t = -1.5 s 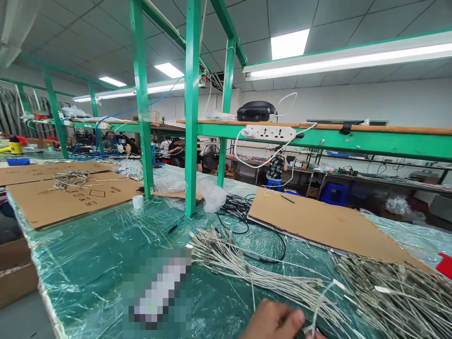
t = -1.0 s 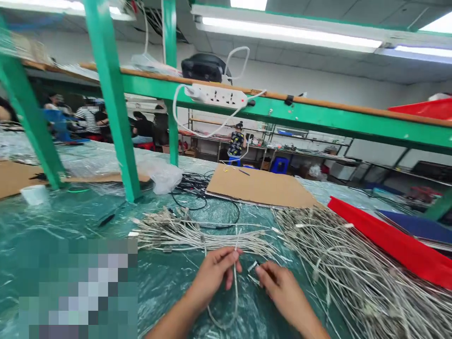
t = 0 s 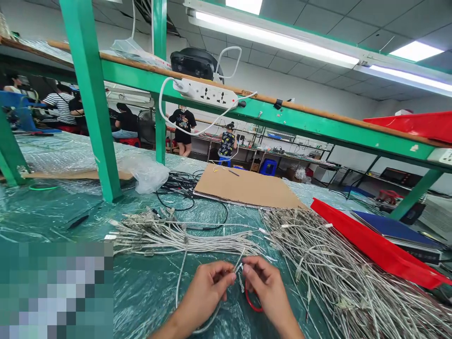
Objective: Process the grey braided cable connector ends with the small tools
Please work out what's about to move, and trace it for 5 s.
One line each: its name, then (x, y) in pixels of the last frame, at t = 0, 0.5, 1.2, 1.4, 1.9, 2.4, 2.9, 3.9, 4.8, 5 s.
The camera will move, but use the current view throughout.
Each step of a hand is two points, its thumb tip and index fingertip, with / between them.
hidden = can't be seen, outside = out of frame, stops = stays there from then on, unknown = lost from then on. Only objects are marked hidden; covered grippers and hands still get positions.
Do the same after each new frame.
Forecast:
grey braided cable: (199, 331) (190, 321) (211, 307) (211, 305) (212, 302) (218, 305) (195, 335) (165, 308) (162, 310) (161, 310)
red-handled scissors: (249, 293) (250, 291) (271, 293) stops
yellow-green craft knife: hidden (204, 272) (205, 285) (205, 288) (268, 286) (253, 289) (251, 293) (247, 298) stops
left hand: (239, 274)/(239, 281) (213, 240)/(211, 247) (223, 252)/(222, 262) (222, 253)/(222, 261) (222, 250)/(221, 265) (225, 255)/(229, 255) (230, 257)/(234, 256) (228, 261)/(234, 263) (228, 262)/(235, 265) (227, 260)/(232, 260)
right hand: (244, 265)/(240, 265) (251, 267)/(247, 266) (218, 285)/(210, 273) (219, 287)/(211, 275) (257, 259)/(247, 252) (243, 270)/(238, 255) (238, 278)/(230, 258) (234, 281)/(224, 264) (236, 279)/(227, 266) (234, 281)/(224, 270)

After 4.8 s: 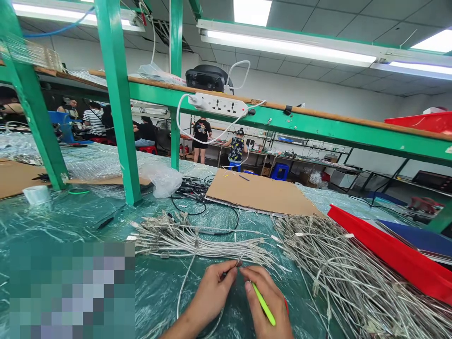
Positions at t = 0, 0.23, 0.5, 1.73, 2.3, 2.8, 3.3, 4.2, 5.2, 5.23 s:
yellow-green craft knife: (262, 302) (262, 304) (262, 301) (262, 300) (265, 305) (266, 302) (262, 302) (264, 303) (273, 286) (273, 286)
left hand: (240, 268)/(247, 271) (239, 266)/(244, 267) (240, 267)/(245, 278) (239, 268)/(244, 281) (238, 267)/(242, 279) (238, 267)/(245, 270) (241, 266)/(245, 269) (241, 264)/(245, 273) (249, 276)/(253, 288) (248, 276)/(253, 288)
right hand: (248, 285)/(239, 272) (246, 288)/(236, 276) (249, 285)/(239, 273) (249, 283)/(240, 271) (249, 286)/(240, 275) (252, 282)/(244, 275) (249, 283)/(240, 273) (250, 284)/(241, 274) (253, 268)/(251, 280) (253, 268)/(251, 278)

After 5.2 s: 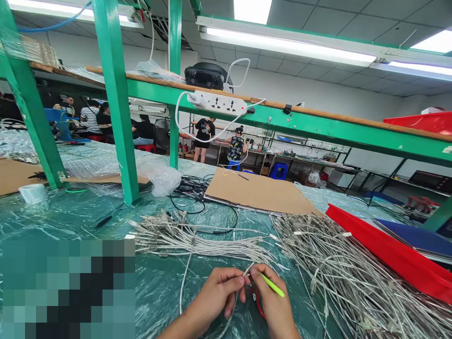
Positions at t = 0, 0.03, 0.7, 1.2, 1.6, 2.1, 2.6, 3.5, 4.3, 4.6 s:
grey braided cable: (181, 309) (181, 309) (180, 310) (179, 311) (182, 307) (182, 311) (174, 317) (179, 317) (184, 310) (185, 310)
yellow-green craft knife: (271, 284) (271, 284) (271, 286) (284, 277) (270, 285) (266, 293) (272, 295) (272, 288) (277, 290) (301, 279)
left hand: (247, 275)/(251, 286) (247, 275)/(251, 286) (249, 279)/(248, 299) (249, 280)/(251, 295) (245, 270)/(249, 281) (246, 277)/(247, 292) (242, 276)/(247, 282) (244, 273)/(248, 287) (254, 283)/(255, 308) (254, 286)/(258, 302)
right hand: (251, 267)/(249, 278) (252, 267)/(250, 276) (250, 271)/(249, 277) (269, 262)/(268, 265) (255, 267)/(252, 267) (248, 276)/(246, 278) (249, 274)/(252, 283) (252, 271)/(249, 271) (252, 271)/(254, 280) (275, 259)/(275, 264)

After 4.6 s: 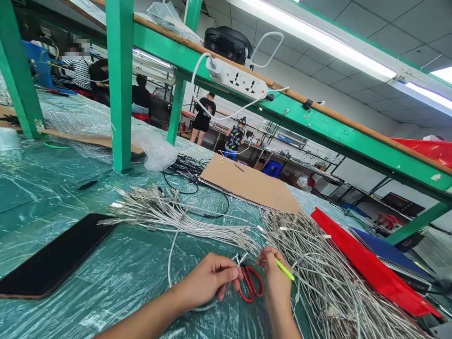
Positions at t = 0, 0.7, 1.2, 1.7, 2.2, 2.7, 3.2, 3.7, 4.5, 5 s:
yellow-green craft knife: (284, 269) (263, 278) (250, 283) (257, 282) (260, 277) (269, 274) (259, 275) (277, 270) (266, 270) (266, 273)
left hand: (242, 270)/(243, 285) (241, 263)/(239, 282) (238, 259)/(237, 261) (236, 252)/(231, 258) (243, 268)/(236, 278) (243, 269)/(236, 276) (241, 264)/(235, 275) (242, 262)/(234, 272) (240, 260)/(233, 270) (243, 264)/(238, 276)
right hand: (262, 249)/(261, 254) (242, 256)/(240, 268) (236, 263)/(232, 270) (243, 259)/(240, 266) (241, 258)/(241, 263) (252, 255)/(252, 260) (240, 257)/(238, 264) (256, 247)/(250, 252) (247, 252)/(243, 255) (243, 256)/(241, 262)

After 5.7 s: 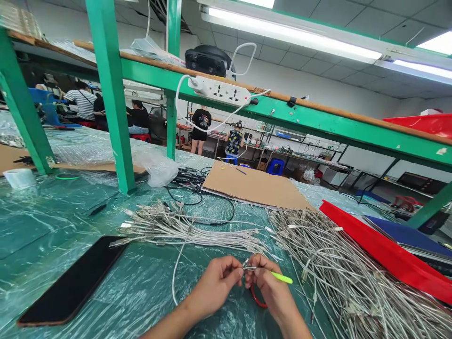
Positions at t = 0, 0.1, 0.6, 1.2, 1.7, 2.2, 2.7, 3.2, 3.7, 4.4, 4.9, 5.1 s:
grey braided cable: (176, 301) (175, 303) (173, 298) (178, 296) (177, 301) (176, 298) (186, 290) (186, 290) (184, 291) (182, 291) stops
yellow-green craft knife: (280, 276) (278, 275) (289, 268) (266, 279) (262, 286) (294, 278) (276, 300) (268, 291) (270, 293) (271, 293) (268, 296) (272, 293)
left hand: (247, 269)/(245, 280) (245, 268)/(244, 279) (239, 256)/(238, 267) (242, 259)/(240, 269) (240, 267)/(241, 277) (234, 252)/(233, 261) (241, 253)/(242, 253) (243, 257)/(246, 252) stops
right hand: (256, 266)/(254, 270) (252, 265)/(254, 271) (274, 251)/(274, 253) (247, 265)/(246, 262) (246, 265)/(246, 274) (281, 250)/(272, 251) (258, 269)/(244, 254) (251, 269)/(246, 262) (251, 268)/(244, 262) (252, 268)/(244, 265) (248, 272)/(240, 272) (252, 269)/(244, 267)

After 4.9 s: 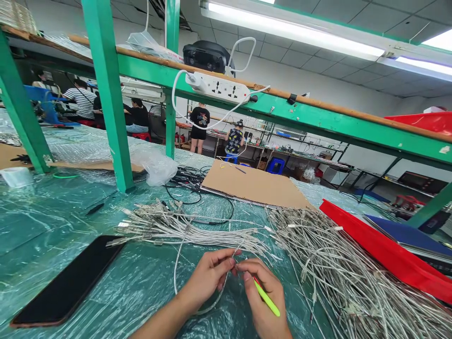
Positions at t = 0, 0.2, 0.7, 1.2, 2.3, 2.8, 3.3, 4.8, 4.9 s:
left hand: (238, 258)/(242, 253) (240, 259)/(243, 254) (242, 262)/(246, 266) (241, 261)/(247, 265) (240, 262)/(244, 269) (240, 261)/(243, 271) (239, 262)/(244, 272) (238, 263)/(245, 267) (238, 262)/(244, 267)

